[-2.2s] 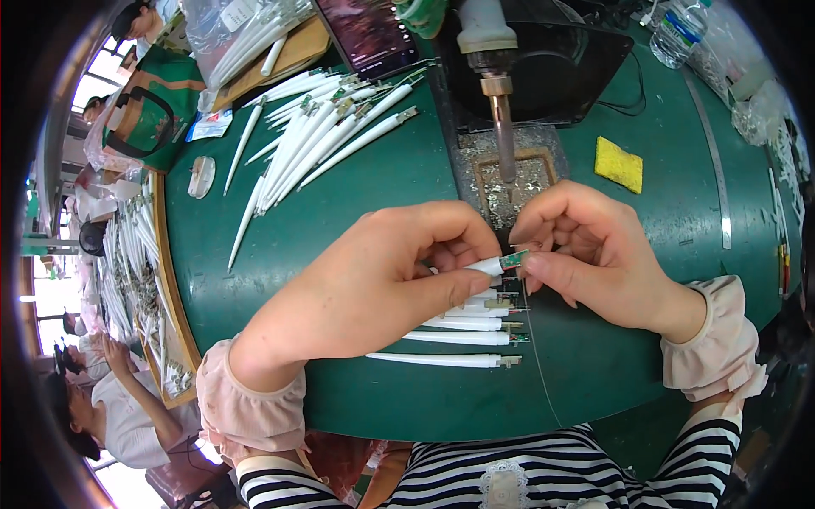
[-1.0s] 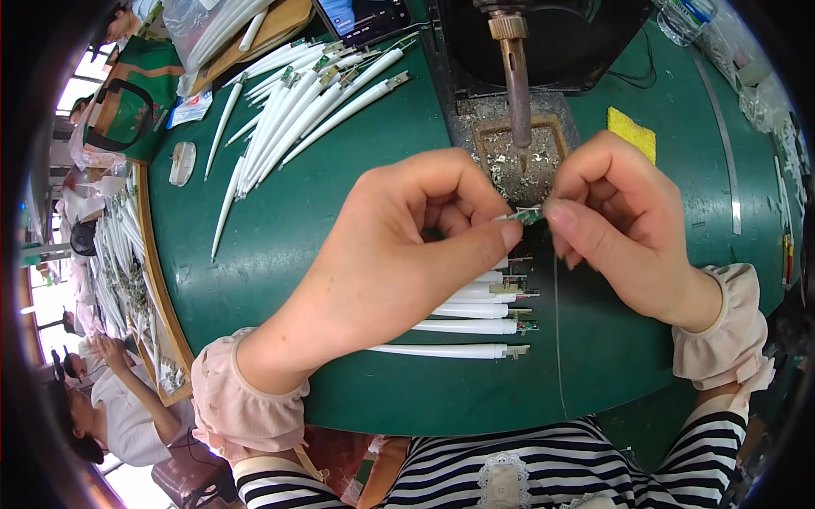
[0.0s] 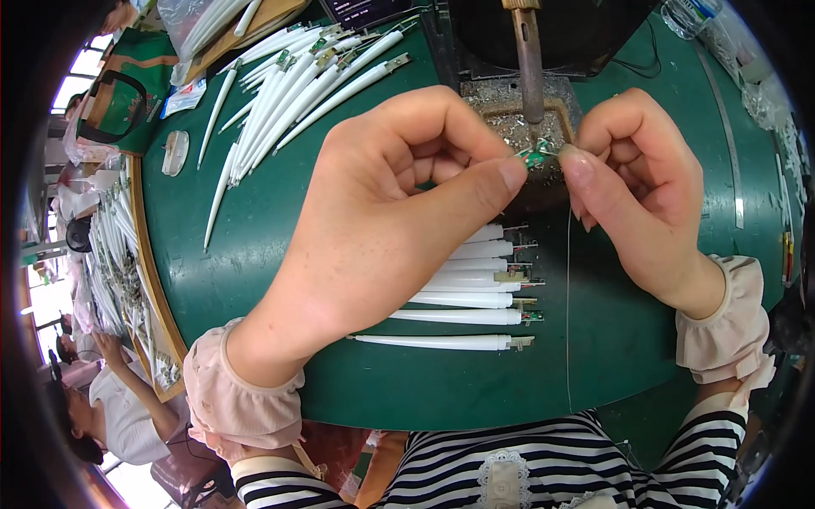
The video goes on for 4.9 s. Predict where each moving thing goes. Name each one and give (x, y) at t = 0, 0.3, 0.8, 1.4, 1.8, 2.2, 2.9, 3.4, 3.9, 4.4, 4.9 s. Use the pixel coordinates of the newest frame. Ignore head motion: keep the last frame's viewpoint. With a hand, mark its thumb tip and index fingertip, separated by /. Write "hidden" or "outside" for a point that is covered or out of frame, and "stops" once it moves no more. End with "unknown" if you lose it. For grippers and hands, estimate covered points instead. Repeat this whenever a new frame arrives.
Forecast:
white tapered pen with circuit board: (522, 158) (515, 145) (520, 143) (512, 177) (450, 236) (436, 240) hidden hidden hidden hidden hidden
white tapered pen with circuit board: (341, 97) (341, 97) (341, 97) (341, 97) (341, 97) (341, 97) (499, 222) (470, 232) (525, 224) (479, 234) (474, 237)
thin solder wire: (568, 277) (565, 275) (563, 274) (573, 273) (570, 284) (569, 288) (550, 303) (543, 301) stops
left hand: (514, 167)/(501, 165) (501, 151)/(493, 160) (504, 152)/(496, 156) (505, 198)/(496, 188) (485, 240)/(479, 226) (445, 153)/(436, 130) (465, 236)/(472, 209) (492, 247)/(491, 216) (511, 248)/(500, 227) (496, 254)/(493, 230) (493, 256)/(492, 233)
right hand: (572, 164)/(586, 154) (568, 163)/(579, 152) (570, 158)/(579, 143) (588, 146)/(591, 147) (569, 165)/(581, 166) (564, 170)/(577, 170) (543, 224)/(542, 189) (555, 224)/(545, 199) (554, 235)/(550, 203) (550, 239)/(546, 198) (546, 234)/(545, 201)

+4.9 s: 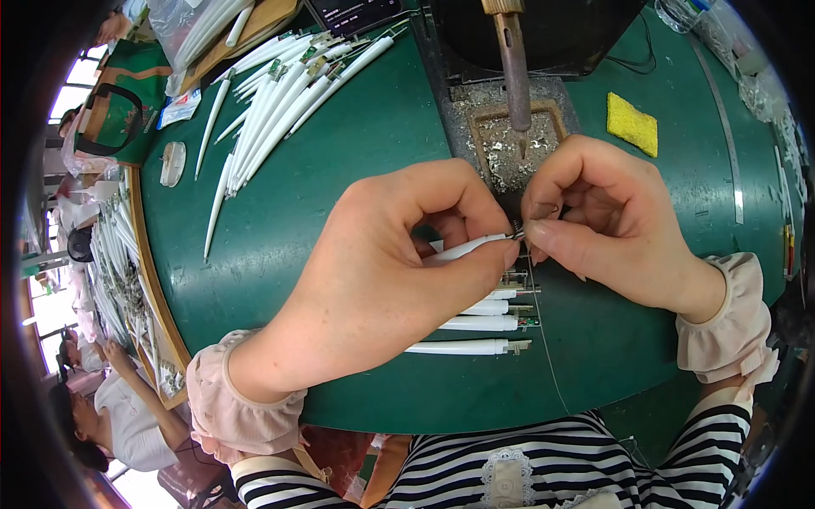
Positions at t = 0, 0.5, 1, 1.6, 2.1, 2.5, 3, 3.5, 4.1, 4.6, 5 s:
white tapered pen with circuit board: (463, 249) (511, 179) (454, 227) (514, 196) (469, 224) (505, 218) (504, 175) (504, 154) (492, 160) (452, 263) (411, 249)
white tapered pen with circuit board: (343, 78) (343, 78) (343, 78) (343, 78) (343, 78) (343, 78) (343, 78) (343, 78) (343, 78) (343, 78) (379, 39)
thin solder wire: (537, 308) (555, 291) (550, 286) (578, 294) (574, 306) (576, 316) (560, 284) (552, 275) (563, 275) (577, 286) (572, 294)
left hand: (489, 262)/(486, 239) (498, 193)/(488, 190) (500, 166)/(488, 170) (509, 204)/(499, 197) (494, 237)/(489, 218) (510, 238)/(501, 214) (494, 191)/(487, 187) (492, 165)/(485, 165) (481, 174)/(475, 176) (477, 263)/(478, 238) (390, 72)/(375, 55)
right hand: (542, 239)/(540, 205) (558, 188)/(570, 173) (565, 162)/(571, 153) (560, 198)/(555, 158) (548, 222)/(540, 197) (547, 226)/(547, 224) (565, 187)/(569, 167) (559, 166)/(561, 151) (578, 153)/(583, 151) (578, 160)/(586, 165) (561, 178)/(573, 182)

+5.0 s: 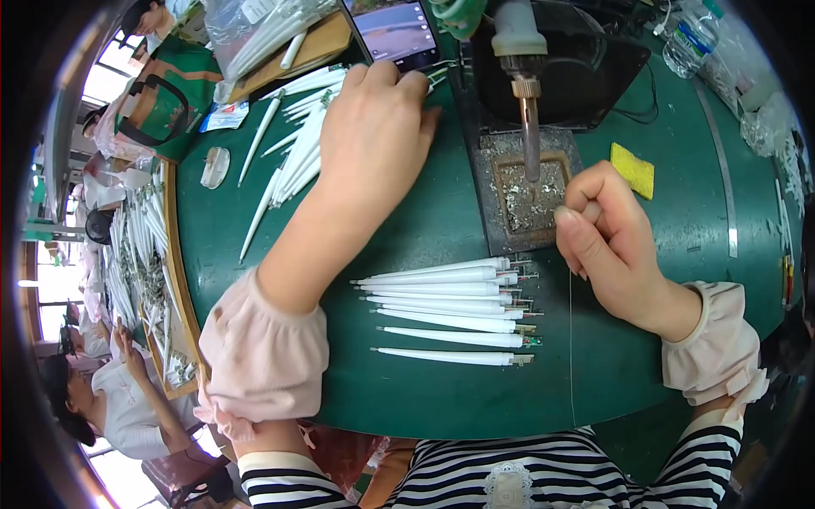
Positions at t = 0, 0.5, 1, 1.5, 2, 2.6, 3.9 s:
white tapered pen with circuit board: (425, 87) (426, 147) (407, 208) (494, 260) (495, 263) (484, 248) (518, 202)
thin solder wire: (570, 312) (568, 316) (561, 321) (546, 318) (545, 321) (551, 310) (548, 298)
left hand: (431, 116)/(420, 99) (421, 158)/(407, 157) (418, 211)/(412, 198) (501, 279)/(500, 256) (515, 283)/(510, 260) (509, 260)/(504, 246) (518, 212)/(512, 207)
right hand: (566, 216)/(576, 220) (557, 229)/(573, 226) (554, 241)/(565, 230) (558, 255)/(548, 237) (553, 260)/(552, 233) (573, 221)/(570, 209) (569, 209)/(583, 207)

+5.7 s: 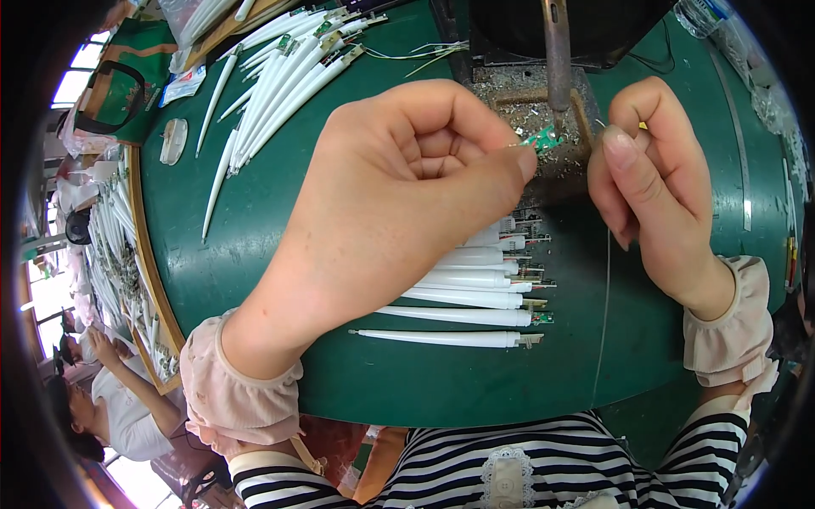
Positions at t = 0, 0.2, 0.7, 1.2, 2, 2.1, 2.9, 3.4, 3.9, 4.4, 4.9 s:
white tapered pen with circuit board: (527, 144) (467, 201) (428, 230) (428, 230) hidden hidden hidden hidden hidden hidden hidden
white tapered pen with circuit board: (301, 101) (301, 101) (301, 101) (330, 69) (493, 232) (515, 220) (491, 228) (493, 231) (534, 194) (543, 162) (550, 144)
thin solder wire: (609, 267) (616, 268) (605, 285) (597, 290) (552, 306) (551, 303) (552, 297) (551, 303) (542, 291) (603, 285) (594, 274)
left hand: (520, 153)/(511, 159) (507, 207)/(501, 192) (430, 136)/(415, 104) (337, 88)/(321, 79) (512, 252)/(513, 214) (515, 248)/(514, 218) (511, 243)/(513, 216) (516, 245)/(514, 229) (519, 221)/(512, 207) (527, 181)/(517, 175) (534, 164)/(523, 154)
right hand: (622, 133)/(621, 144) (620, 134)/(619, 144) (604, 166)/(613, 170) (591, 177)/(605, 179) (580, 216)/(567, 192) (582, 217)/(571, 189) (570, 235)/(568, 186) (570, 236)/(572, 196) (589, 186)/(572, 155) (597, 180)/(608, 178) (602, 162)/(612, 154)

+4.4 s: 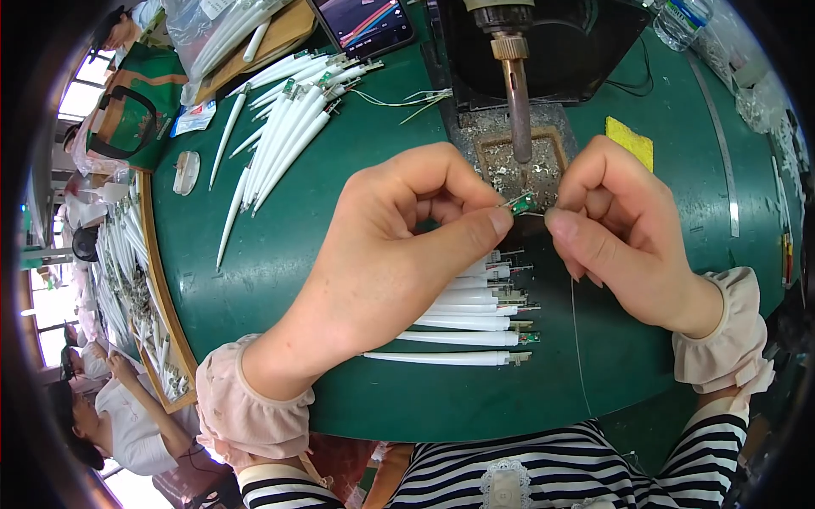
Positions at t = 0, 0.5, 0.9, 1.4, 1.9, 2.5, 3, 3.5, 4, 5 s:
white tapered pen with circuit board: (509, 207) (513, 193) (509, 197) (513, 204) (508, 185) (497, 183) (456, 273) (418, 270) (418, 270) hidden
white tapered pen with circuit board: (294, 153) (294, 153) (294, 153) (294, 153) (294, 153) (294, 153) (302, 136) (309, 119) (322, 139) (508, 249)
thin solder wire: (574, 305) (564, 297) (567, 292) (569, 295) (559, 297) (554, 293) (586, 299) (578, 308) (574, 310) (531, 320)
left hand: (503, 220)/(494, 215) (507, 206)/(498, 198) (506, 209)/(497, 201) (510, 217)/(503, 208) (504, 195)/(494, 188) (490, 188)/(480, 195) (484, 277)/(479, 259) (320, 127)/(305, 111) (334, 148)/(319, 136) (502, 271)/(497, 258)
right hand: (565, 215)/(577, 211) (568, 199)/(578, 190) (560, 207)/(572, 178) (550, 213)/(552, 179) (566, 192)/(567, 178) (568, 186)/(571, 178) (579, 183)/(584, 185) (564, 199)/(576, 200) (556, 209)/(570, 207) (544, 257)/(541, 224)

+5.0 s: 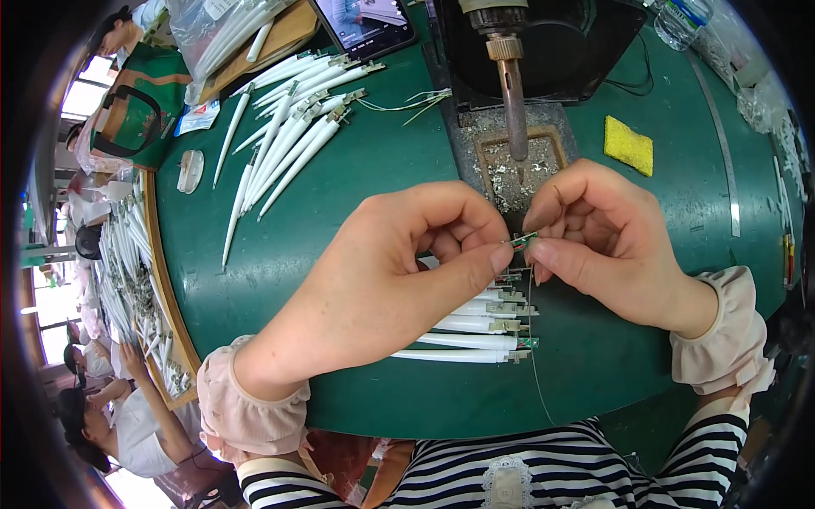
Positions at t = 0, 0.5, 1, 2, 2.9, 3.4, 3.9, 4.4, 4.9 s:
white tapered pen with circuit board: (507, 244) (472, 255) (501, 246) (468, 256) (492, 237) (505, 198) (495, 188) (487, 191) (498, 198)
thin solder wire: (530, 316) (531, 314) (531, 315) (544, 326) (547, 320) (563, 298) stops
left hand: (501, 266)/(496, 254) (501, 270)/(497, 251) (503, 269)/(494, 253) (490, 265)/(490, 239) (505, 251)/(496, 232) (494, 203)/(496, 204) (494, 184)/(499, 189) (491, 184)/(497, 184) (498, 201)/(498, 192)
right hand: (543, 253)/(539, 220) (543, 253)/(539, 219) (544, 251)/(543, 223) (543, 237)/(539, 229) (549, 238)/(546, 223) (559, 218)/(565, 196) (556, 192)/(558, 175) (570, 179)/(579, 172) (552, 198)/(558, 185)

